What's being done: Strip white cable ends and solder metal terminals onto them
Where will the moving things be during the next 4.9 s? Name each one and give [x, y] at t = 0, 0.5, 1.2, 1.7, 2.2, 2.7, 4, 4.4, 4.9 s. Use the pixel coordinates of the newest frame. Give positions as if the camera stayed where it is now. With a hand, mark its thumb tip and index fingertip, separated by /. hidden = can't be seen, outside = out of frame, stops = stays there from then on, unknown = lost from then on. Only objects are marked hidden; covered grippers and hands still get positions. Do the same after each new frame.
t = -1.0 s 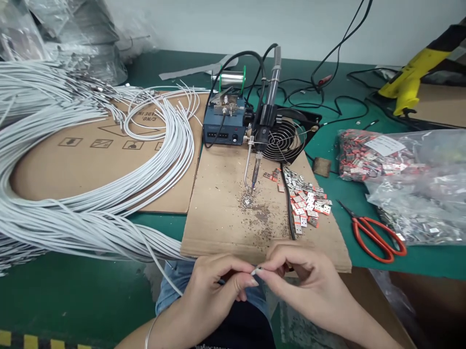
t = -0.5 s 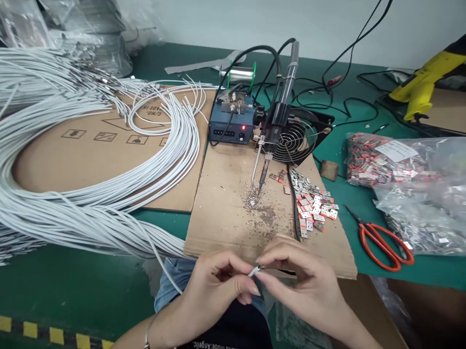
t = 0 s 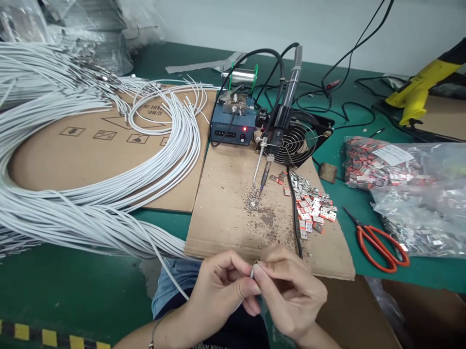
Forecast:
white cable: [170, 276] [164, 279] [211, 300] [206, 280] [203, 266] [215, 249] [218, 240] [216, 246] [222, 243]
small metal terminal: hidden hidden hidden hidden [265, 200] [260, 194] stops
left hand: [267, 285]/[250, 287] [261, 282]/[245, 287] [231, 247]/[223, 256] [246, 217]/[239, 218] [256, 200]/[253, 206] [254, 199]/[255, 206] [256, 197]/[256, 202] [256, 198]/[257, 201] [258, 200]/[252, 202]
right hand: [259, 268]/[261, 284] [251, 273]/[259, 289] [324, 182]/[322, 187] [310, 175]/[313, 181] [260, 203]/[262, 203] [261, 195]/[261, 197] [263, 193]/[262, 196] [260, 193]/[261, 195] [259, 196]/[260, 200]

